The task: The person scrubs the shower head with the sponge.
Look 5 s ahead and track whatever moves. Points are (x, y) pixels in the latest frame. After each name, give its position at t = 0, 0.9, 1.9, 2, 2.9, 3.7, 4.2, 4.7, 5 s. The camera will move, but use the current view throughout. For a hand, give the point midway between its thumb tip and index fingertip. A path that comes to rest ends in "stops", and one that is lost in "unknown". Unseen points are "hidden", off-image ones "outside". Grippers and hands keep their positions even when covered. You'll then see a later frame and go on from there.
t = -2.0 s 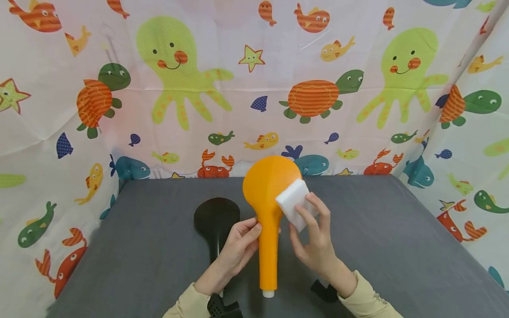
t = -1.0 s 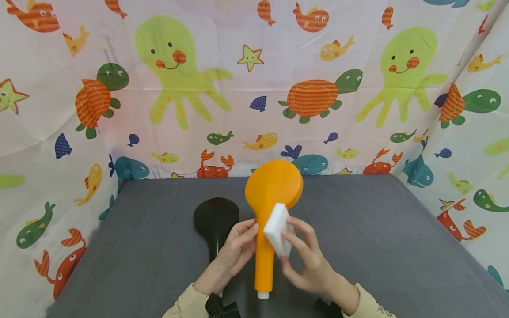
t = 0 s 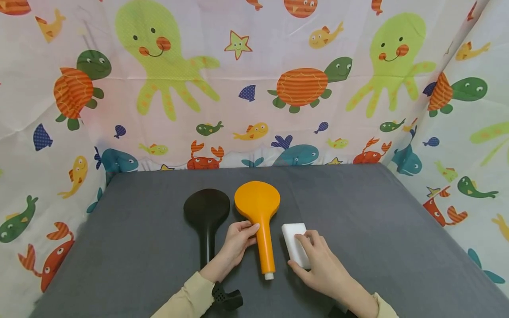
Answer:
orange shower head: (261, 219) (263, 222) (246, 222) stops
black shower head: (207, 226) (207, 226) (207, 226) (207, 226) (205, 226) (239, 216) (243, 221) (244, 220) (240, 218)
white sponge: (297, 245) (294, 246) (292, 242) (292, 242) (293, 241) (235, 215) (249, 198) (273, 173) (240, 193)
left hand: (263, 223) (263, 225) (197, 227) (199, 232) (211, 235) (236, 233) (239, 236) (239, 238) (237, 234)
right hand: (294, 248) (289, 253) (286, 243) (285, 245) (289, 242) (243, 225) (257, 211) (268, 187) (249, 205)

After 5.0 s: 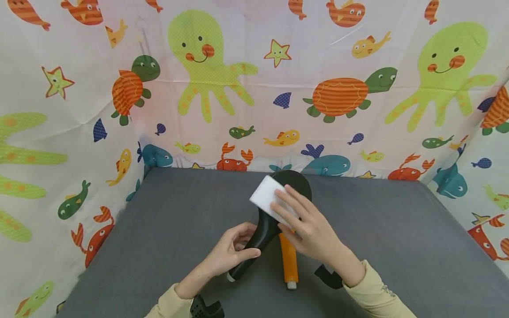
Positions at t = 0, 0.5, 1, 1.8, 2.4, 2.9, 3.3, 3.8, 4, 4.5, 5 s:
black shower head: (269, 223) (269, 221) (268, 218) (270, 214) (270, 211) (268, 210) (269, 212) (270, 214) (273, 217) stops
white sponge: (272, 199) (262, 214) (284, 192) (276, 206) (279, 212) (306, 186) (312, 180) (299, 190) (319, 177) (315, 182) (322, 189)
left hand: (264, 239) (264, 238) (264, 236) (262, 232) (265, 227) (268, 225) (268, 230) stops
right hand: (281, 211) (273, 222) (285, 207) (288, 213) (289, 220) (302, 200) (306, 193) (302, 204) (321, 185) (318, 193) (325, 194)

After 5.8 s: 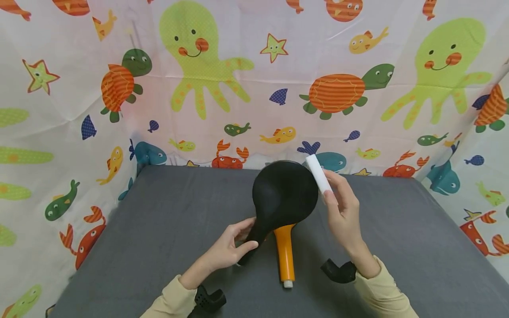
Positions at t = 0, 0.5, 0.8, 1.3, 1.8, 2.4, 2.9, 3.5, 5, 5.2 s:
black shower head: (270, 215) (266, 207) (269, 208) (272, 215) (267, 214) (265, 213) (263, 214) (262, 215) (267, 201) (262, 200)
white sponge: (320, 178) (318, 187) (314, 182) (322, 183) (311, 186) (299, 189) (266, 207) (268, 206) (317, 191) (311, 190)
left hand: (264, 229) (257, 223) (257, 222) (256, 222) (254, 220) (252, 218) (250, 219) (251, 221) (254, 217) (258, 219)
right hand: (323, 182) (322, 188) (315, 186) (326, 183) (311, 193) (296, 200) (271, 220) (271, 219) (319, 192) (313, 194)

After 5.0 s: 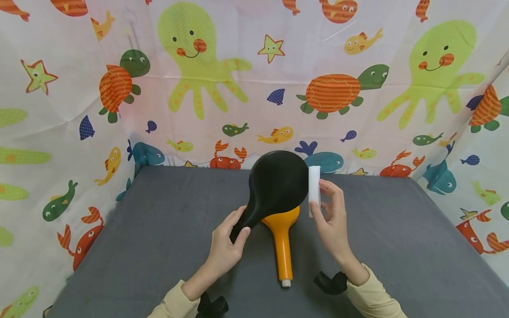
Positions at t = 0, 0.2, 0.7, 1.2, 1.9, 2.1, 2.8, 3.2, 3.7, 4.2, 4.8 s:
black shower head: (265, 200) (260, 200) (260, 210) (269, 223) (270, 221) (267, 220) (265, 216) (263, 216) (261, 216) (264, 219) (266, 221)
white sponge: (314, 190) (308, 189) (291, 187) (290, 179) (302, 177) (276, 199) (292, 189) (280, 204) (274, 203) (272, 192) (264, 196)
left hand: (251, 216) (256, 218) (261, 223) (269, 229) (269, 230) (268, 229) (265, 225) (264, 224) (264, 224) (267, 227) (268, 229)
right hand: (316, 191) (310, 192) (289, 199) (288, 192) (296, 187) (281, 206) (292, 198) (284, 211) (278, 211) (275, 200) (270, 203)

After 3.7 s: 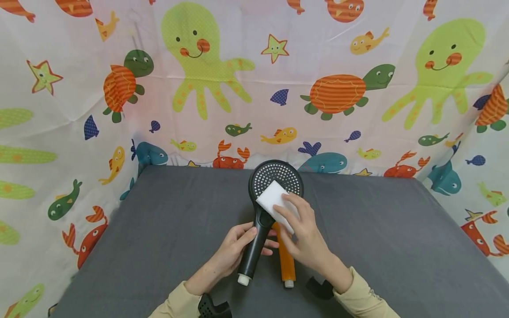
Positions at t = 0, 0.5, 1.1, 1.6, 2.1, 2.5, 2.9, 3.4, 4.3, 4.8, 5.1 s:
black shower head: (265, 216) (268, 219) (269, 222) (270, 219) (267, 216) (266, 212) (265, 210) (262, 209) (262, 206) (268, 210) (266, 208)
white sponge: (278, 204) (276, 193) (268, 196) (283, 195) (285, 202) (299, 191) (268, 220) (280, 209) (255, 245) (269, 217) (261, 241)
left hand: (268, 225) (270, 228) (272, 230) (271, 227) (268, 224) (267, 222) (264, 221) (262, 218) (258, 220) (265, 226) (265, 225)
right hand: (282, 212) (279, 201) (274, 204) (285, 203) (289, 209) (297, 201) (274, 228) (280, 221) (264, 256) (271, 230) (267, 256)

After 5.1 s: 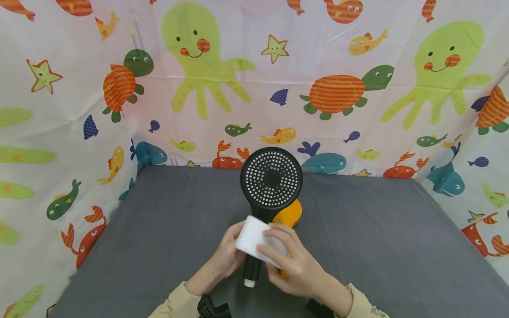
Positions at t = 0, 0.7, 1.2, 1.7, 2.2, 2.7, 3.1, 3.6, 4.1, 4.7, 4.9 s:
black shower head: (265, 208) (262, 210) (252, 203) (258, 209) (264, 208) (253, 204) (256, 206) (253, 206) (272, 214) (260, 210) (259, 211)
white sponge: (260, 241) (260, 243) (261, 260) (280, 204) (272, 221) (261, 236) (263, 234) (249, 272) (275, 217) (263, 223) (268, 213)
right hand: (266, 256) (265, 254) (267, 269) (281, 217) (277, 232) (265, 249) (269, 246) (259, 280) (277, 231) (269, 237) (269, 228)

